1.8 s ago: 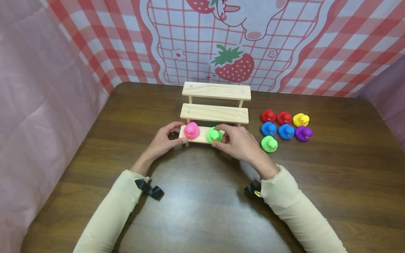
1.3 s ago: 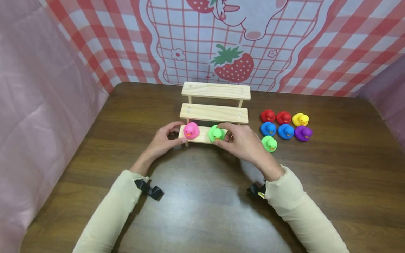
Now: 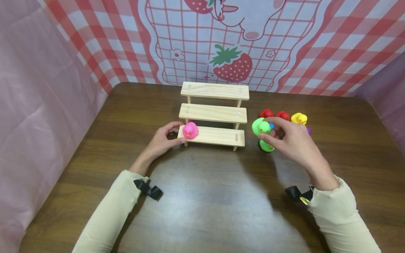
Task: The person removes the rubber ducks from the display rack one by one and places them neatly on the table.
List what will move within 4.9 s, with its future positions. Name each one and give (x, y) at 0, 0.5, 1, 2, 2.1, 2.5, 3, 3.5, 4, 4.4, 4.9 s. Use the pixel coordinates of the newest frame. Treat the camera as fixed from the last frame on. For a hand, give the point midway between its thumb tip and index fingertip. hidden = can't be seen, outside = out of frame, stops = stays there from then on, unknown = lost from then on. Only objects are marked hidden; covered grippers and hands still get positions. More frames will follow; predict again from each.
green rubber duck: (261, 126) (276, 128) (287, 134) (286, 145) stops
right hand: (265, 130) (280, 132) (291, 136) (289, 146) (289, 147) (289, 147) (295, 138) (268, 129) (240, 125) (218, 123) (200, 126)

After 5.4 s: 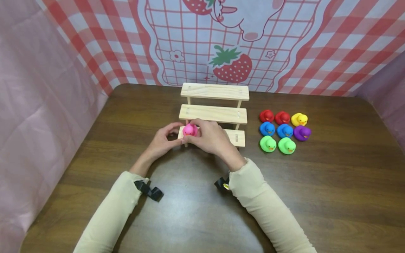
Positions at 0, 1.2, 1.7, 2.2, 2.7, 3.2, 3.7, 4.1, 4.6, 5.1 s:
pink rubber duck: (190, 131) (203, 130) (219, 129) (240, 126) (268, 122) (291, 125) (308, 132) (312, 138) (312, 141) (307, 145)
right hand: (191, 131) (203, 131) (221, 130) (244, 127) (273, 124) (296, 128) (311, 133) (316, 140) (316, 143) (311, 147)

